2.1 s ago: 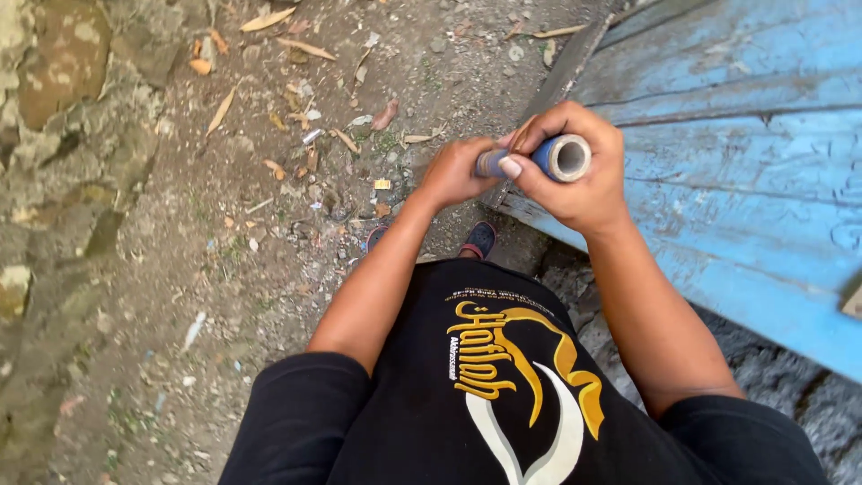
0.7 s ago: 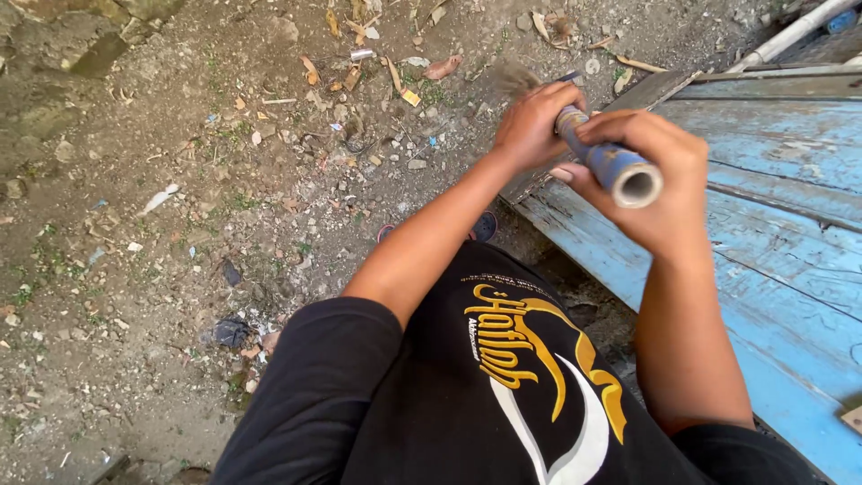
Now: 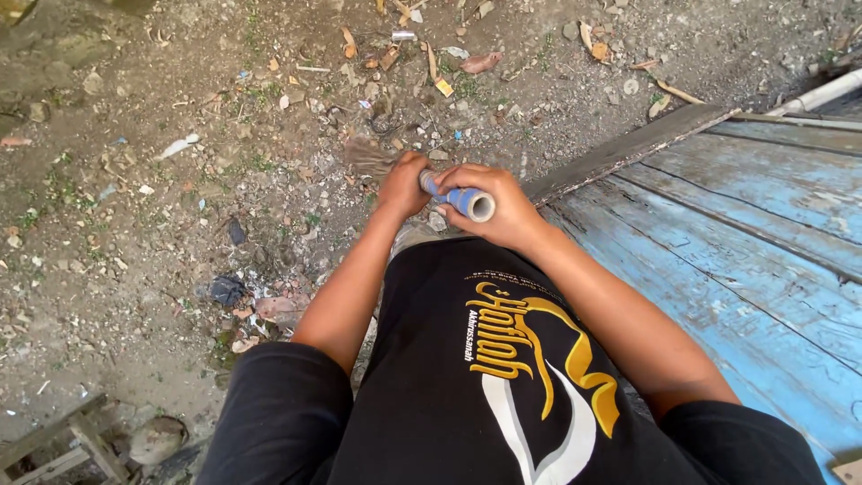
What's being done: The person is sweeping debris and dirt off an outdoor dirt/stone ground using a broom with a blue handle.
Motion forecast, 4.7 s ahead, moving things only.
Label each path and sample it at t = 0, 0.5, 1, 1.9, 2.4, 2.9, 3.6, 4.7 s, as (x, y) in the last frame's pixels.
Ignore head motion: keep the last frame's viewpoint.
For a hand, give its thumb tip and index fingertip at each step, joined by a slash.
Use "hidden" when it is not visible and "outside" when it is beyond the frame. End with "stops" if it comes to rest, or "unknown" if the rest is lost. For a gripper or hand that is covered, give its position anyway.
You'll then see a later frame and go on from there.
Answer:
broom with blue handle: (431, 182) (541, 134) (515, 139) (430, 98) (420, 34) (271, 79) (344, 11) outside
left hand: (433, 186)/(430, 169) (551, 142)/(551, 121) (519, 151)/(520, 126) (451, 117)/(448, 85) (460, 61)/(461, 29) (306, 111)/(305, 87) (391, 44)/(382, 22) (269, 29)/(263, 5)
right hand: (442, 214)/(443, 196) (527, 181)/(537, 159) (524, 186)/(543, 161) (394, 143)/(398, 121) (354, 49)/(361, 21) (237, 90)/(235, 57) (289, 39)/(292, 8) (186, 0)/outside

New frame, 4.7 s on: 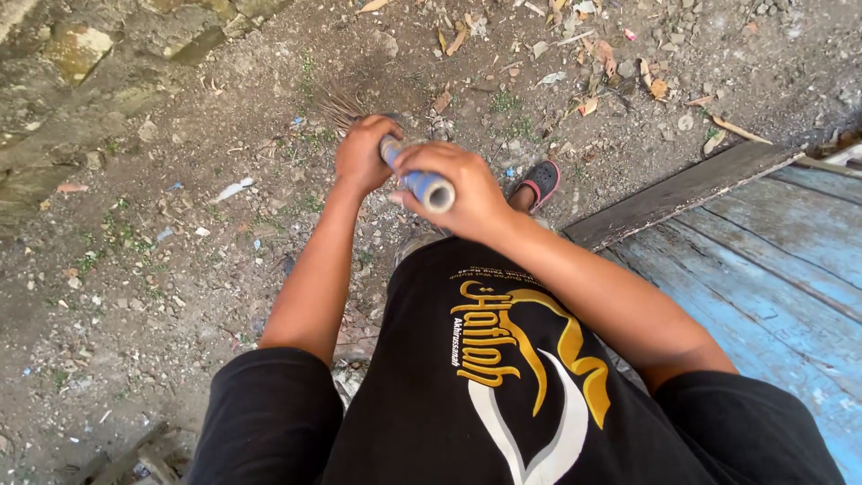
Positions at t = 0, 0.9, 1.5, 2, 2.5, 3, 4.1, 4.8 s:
broom with blue handle: (392, 150) (714, 2) (569, 20) outside outside outside outside outside
left hand: (403, 156)/(401, 137) (685, 30)/(696, 10) (542, 53)/(544, 28) (600, 4)/outside outside outside outside outside
right hand: (398, 204)/(405, 175) (708, 30)/outside (624, 37)/outside outside outside outside outside outside

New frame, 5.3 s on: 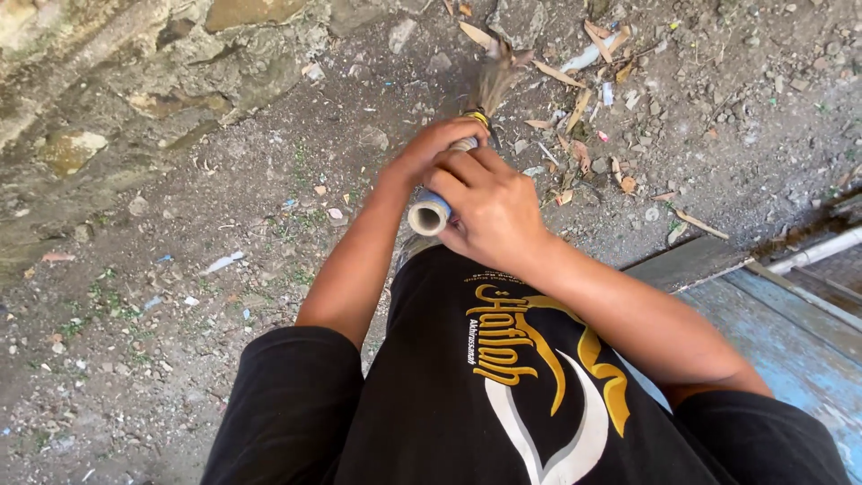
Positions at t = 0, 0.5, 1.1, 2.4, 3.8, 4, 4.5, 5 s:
broom with blue handle: (462, 145) (465, 131) (517, 153) (591, 205) (747, 301) (783, 303) (792, 353) (773, 340)
left hand: (473, 152)/(478, 148) (468, 136)/(478, 123) (508, 148)/(516, 148) (570, 204)/(582, 188) (707, 282)/(722, 270) (732, 281)/(761, 271) (730, 329)/(758, 318) (730, 327)/(744, 311)
right hand: (435, 216)/(433, 185) (433, 209)/(453, 184) (507, 211)/(526, 186) (598, 274)/(619, 253) (770, 368)/(790, 357) (794, 366)/(818, 363) outside (821, 403)/(839, 387)

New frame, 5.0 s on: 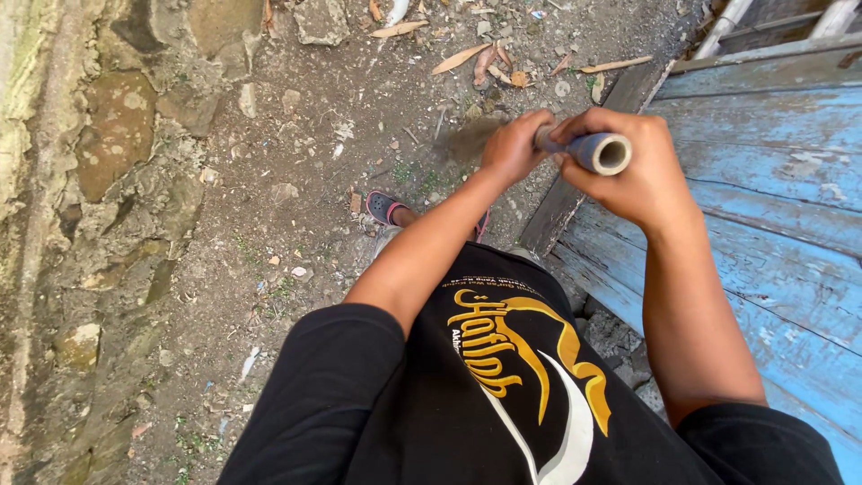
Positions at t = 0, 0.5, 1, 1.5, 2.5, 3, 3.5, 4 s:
broom with blue handle: (547, 137) (588, 87) (475, 105) (423, 61) outside outside outside outside
left hand: (553, 149)/(549, 126) (580, 84)/(596, 61) (476, 113)/(476, 91) (435, 81)/(427, 58) outside outside outside outside
right hand: (562, 171)/(565, 144) (575, 149)/(590, 125) (501, 131)/(505, 105) (439, 68)/(436, 44) outside outside outside outside

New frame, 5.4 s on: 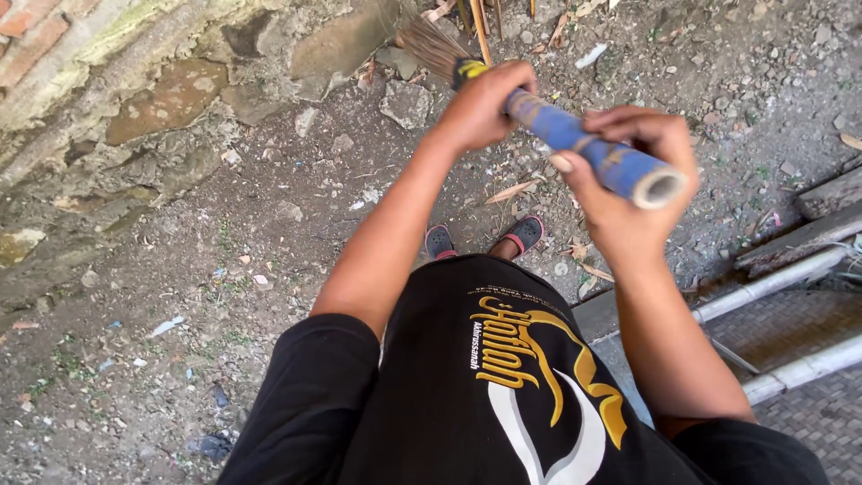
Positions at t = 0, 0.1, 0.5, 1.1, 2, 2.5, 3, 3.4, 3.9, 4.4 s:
broom with blue handle: (523, 106) (495, 96) (469, 121) (519, 148) (530, 131) (514, 123) (502, 127) (593, 146) (623, 169) (518, 180)
left hand: (518, 113)/(527, 92) (491, 101)/(501, 83) (472, 124)/(476, 112) (502, 157)/(525, 139) (525, 136)/(534, 123) (496, 127)/(517, 114) (503, 136)/(507, 118) (595, 159)/(599, 137) (606, 179)/(619, 157) (508, 190)/(510, 169)
right hand: (558, 153)/(612, 142) (516, 143)/(560, 122) (468, 160)/(491, 138) (531, 193)/(573, 176) (540, 156)/(573, 151) (537, 181)/(583, 163) (511, 159)/(530, 144) (598, 179)/(620, 164) (680, 217)/(705, 204) (560, 226)/(574, 203)

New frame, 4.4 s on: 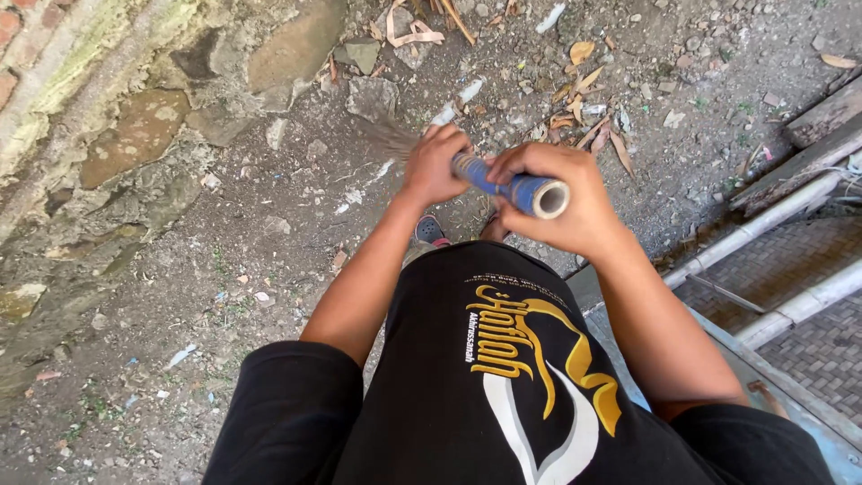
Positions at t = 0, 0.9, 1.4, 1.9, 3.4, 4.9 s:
broom with blue handle: (465, 166) (542, 116) (452, 104) (530, 151) (698, 153) (808, 128)
left hand: (467, 176)/(464, 155) (537, 125)/(545, 107) (459, 113)/(461, 97) (555, 157)/(550, 139) (664, 162)/(683, 140) (754, 141)/(778, 111)
right hand: (499, 207)/(507, 181) (617, 156)/(637, 144) (461, 133)/(474, 114) (507, 201)/(526, 184) (732, 236)/(769, 216) outside

